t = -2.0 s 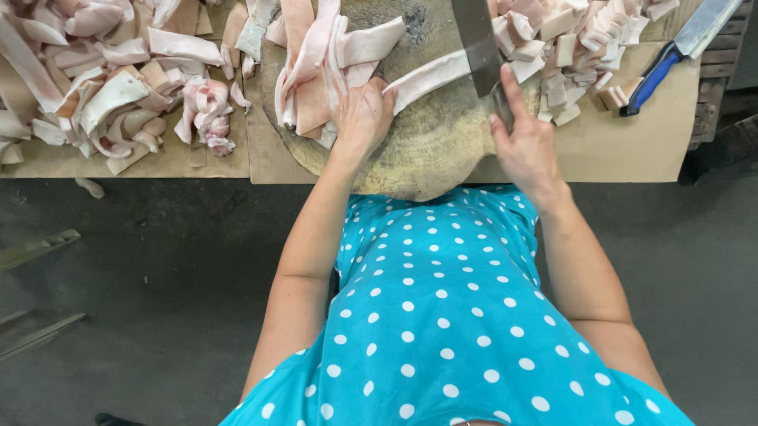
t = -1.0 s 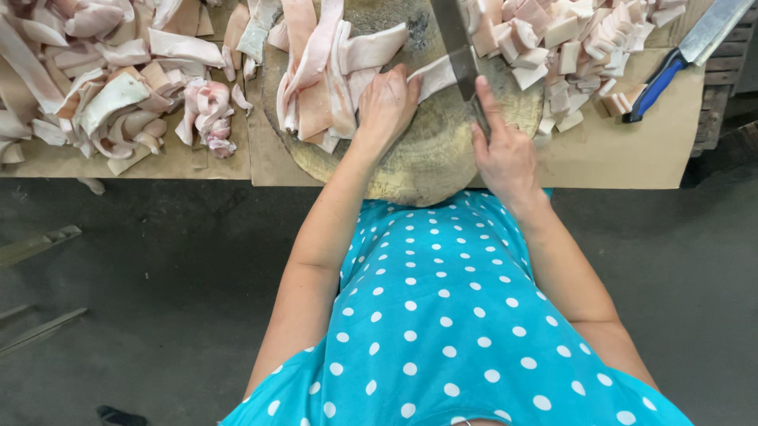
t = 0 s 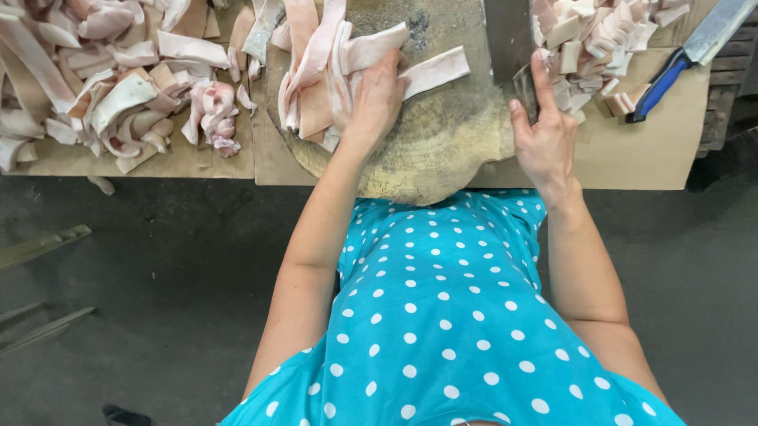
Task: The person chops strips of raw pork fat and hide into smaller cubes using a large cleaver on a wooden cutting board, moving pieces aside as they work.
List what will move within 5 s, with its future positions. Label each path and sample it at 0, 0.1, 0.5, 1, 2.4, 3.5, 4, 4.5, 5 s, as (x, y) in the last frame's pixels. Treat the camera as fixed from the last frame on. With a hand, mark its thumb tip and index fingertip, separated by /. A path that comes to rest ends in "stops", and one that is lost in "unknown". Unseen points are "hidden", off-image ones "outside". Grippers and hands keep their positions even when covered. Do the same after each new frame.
large steel cleaver: (510, 43) (519, 36) (469, 50) (450, 51) (464, 59) (487, 66) (505, 41) (483, 46) (464, 50)
white pork fat strip: (377, 46) (377, 46) (377, 46) (377, 46) (375, 53) (451, 36) (429, 71) (425, 75) (421, 77)
left hand: (407, 83)/(401, 63) (417, 77)/(408, 61) (419, 77)/(407, 70) (416, 76)/(410, 67) (351, 65)/(352, 31) (419, 37)/(420, 34) (406, 81)/(396, 71) (409, 79)/(400, 71) (409, 76)/(405, 68)
right hand: (512, 103)/(539, 50) (519, 97)/(551, 48) (484, 120)/(501, 68) (473, 126)/(490, 75) (487, 135)/(507, 84) (494, 124)/(518, 82) (508, 118)/(540, 75) (494, 114)/(517, 66) (484, 115)/(501, 64)

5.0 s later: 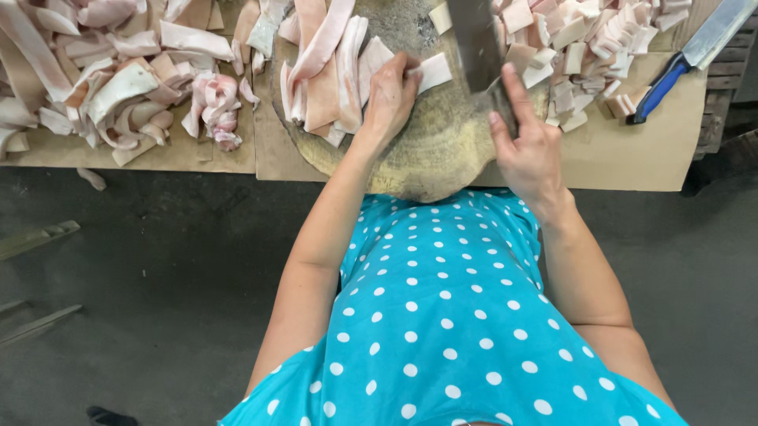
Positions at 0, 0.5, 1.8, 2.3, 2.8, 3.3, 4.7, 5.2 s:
large steel cleaver: (476, 46) (446, 56) (535, 32) (530, 48) (489, 46) (503, 37) (477, 36) (536, 31)
wide pork fat strip: (374, 59) (374, 59) (483, 49) (446, 62) (441, 69) (443, 66) (448, 55) (447, 56)
left hand: (417, 72)/(413, 64) (419, 74)/(416, 62) (440, 32)/(427, 30) (404, 76)/(393, 71) (400, 76)/(394, 68) (408, 75)/(399, 68) (434, 56)/(425, 48) (430, 53)/(430, 43)
right hand: (493, 113)/(514, 62) (469, 124)/(483, 76) (534, 112)/(570, 60) (529, 110)/(562, 71) (498, 110)/(516, 59) (496, 114)/(521, 69) (492, 109)/(519, 58) (507, 109)/(551, 69)

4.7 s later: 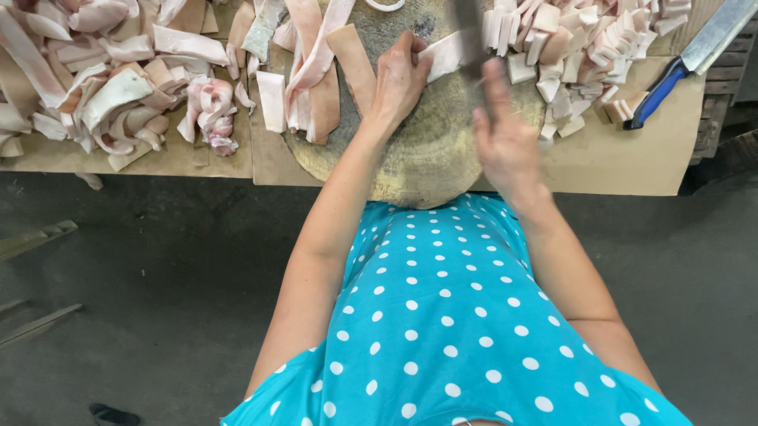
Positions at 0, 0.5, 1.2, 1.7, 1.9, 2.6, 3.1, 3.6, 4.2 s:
large steel cleaver: (470, 38) (529, 34) (474, 52) (500, 57) (496, 59) (496, 59) (490, 39) (527, 32) (489, 37)
pinkish pork fat strip: hidden hidden hidden (350, 57) (340, 75) (432, 66) (438, 67) stops
tan-skinned pork hide strip: (354, 66) (354, 66) (359, 65) (343, 58) (331, 76) (358, 93) stops
left hand: (428, 56)/(419, 48) (424, 53)/(425, 44) (391, 97)/(346, 51) (349, 91)/(337, 75) (326, 100)/(327, 89) (410, 67)/(405, 59) (406, 77)/(402, 69) (411, 75)/(408, 69) (420, 70)/(413, 67)
right hand: (486, 111)/(512, 61) (500, 112)/(543, 73) (485, 131)/(512, 80) (512, 132)/(537, 84) (511, 133)/(536, 84) (508, 131)/(533, 79) (490, 113)/(519, 67) (500, 111)/(541, 66) (478, 117)/(505, 68)

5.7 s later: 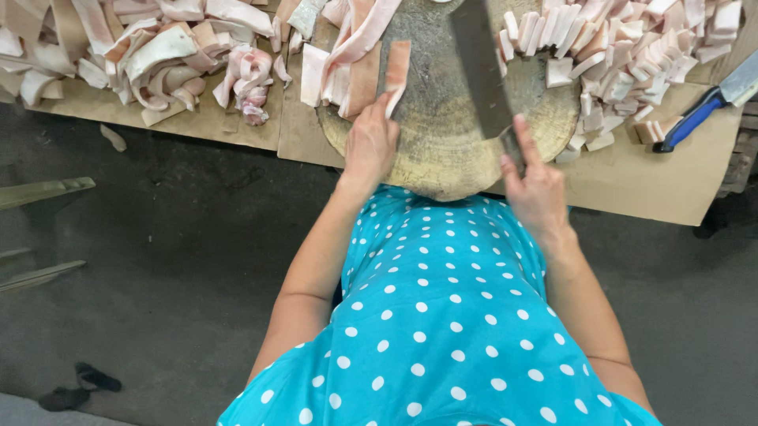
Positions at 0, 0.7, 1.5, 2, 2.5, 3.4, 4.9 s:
large steel cleaver: (481, 71) (531, 61) (589, 39) (549, 42) (493, 60) (510, 62) (594, 48)
tan-skinned pork hide strip: (397, 77) (459, 67) (466, 71) (462, 74) (459, 80) (451, 78) hidden
long pink pork strip: (366, 34) (366, 34) (366, 34) (366, 34) (366, 34) (367, 28) (468, 69)
left hand: (397, 120)/(390, 89) (417, 80)/(412, 61) (430, 75)/(427, 65) (437, 76)/(434, 68) (443, 76)/(441, 69) (382, 51)/(384, 35) (412, 81)/(403, 82)
right hand: (505, 157)/(524, 114) (538, 136)/(569, 87) (551, 118)/(610, 71) (542, 120)/(586, 70) (510, 138)/(534, 87) (511, 157)/(541, 108) (555, 121)/(612, 85)

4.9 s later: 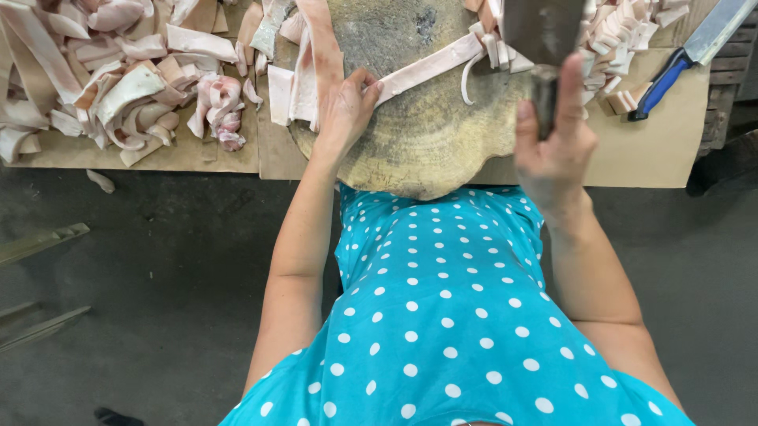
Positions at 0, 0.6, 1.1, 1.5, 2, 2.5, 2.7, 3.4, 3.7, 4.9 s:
large steel cleaver: (542, 33) (552, 23) (506, 33) (443, 55) (422, 51) (496, 45) (513, 39) (438, 49) (444, 57) (496, 46)
long pink pork strip: (426, 67) (428, 66) (417, 74) (419, 74) (423, 75) (429, 77) (433, 78) (422, 82) (419, 81) hidden
long pork hide strip: (326, 53) (326, 53) (326, 53) (326, 53) (326, 53) (326, 53) (326, 53) (326, 53) (326, 53) (443, 28)
left hand: (379, 85)/(371, 86) (395, 74)/(389, 74) (397, 77)/(391, 76) (406, 72)/(393, 68) (402, 67)/(397, 60) (402, 85)/(397, 76) (406, 86)/(401, 79) (406, 85)/(404, 79) (405, 81)/(408, 66) (392, 87)/(404, 46)
right hand: (517, 108)/(563, 67) (536, 86)/(583, 38) (508, 98)/(534, 49) (471, 124)/(481, 72) (454, 135)/(461, 89) (506, 109)/(530, 62) (503, 117)/(542, 75) (458, 136)/(470, 92) (475, 128)/(493, 77) (520, 133)/(536, 81)

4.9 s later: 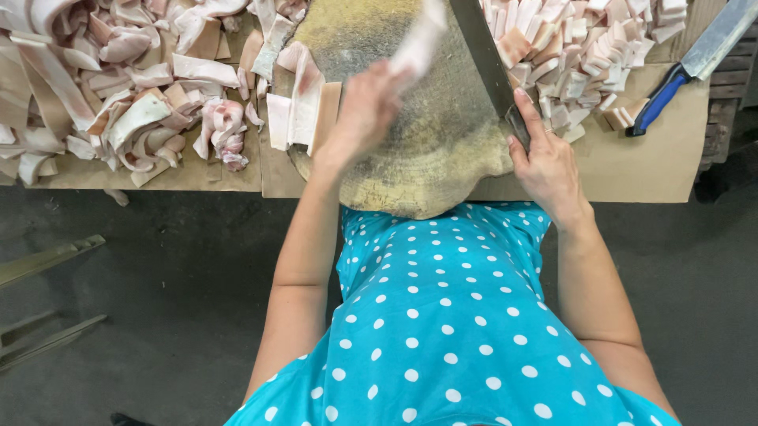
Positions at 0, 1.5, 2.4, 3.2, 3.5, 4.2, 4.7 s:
large steel cleaver: (482, 57) (464, 54) (457, 55) (437, 61) (422, 72) (436, 68) (409, 92)
long pork hide strip: (416, 50) (408, 98) (402, 99) (405, 99) (404, 100) (403, 100) hidden
left hand: (384, 100)/(393, 61) (370, 115)/(366, 109) (379, 105)/(374, 99) (392, 98)/(385, 93) (390, 93)/(390, 90) (392, 103)/(388, 83) (338, 125)/(326, 104)
right hand: (511, 140)/(523, 89) (469, 128)/(491, 90) (478, 123)/(497, 78) (450, 140)/(469, 96) (456, 144)/(464, 94) (460, 136)/(473, 86) (458, 171)/(462, 127)

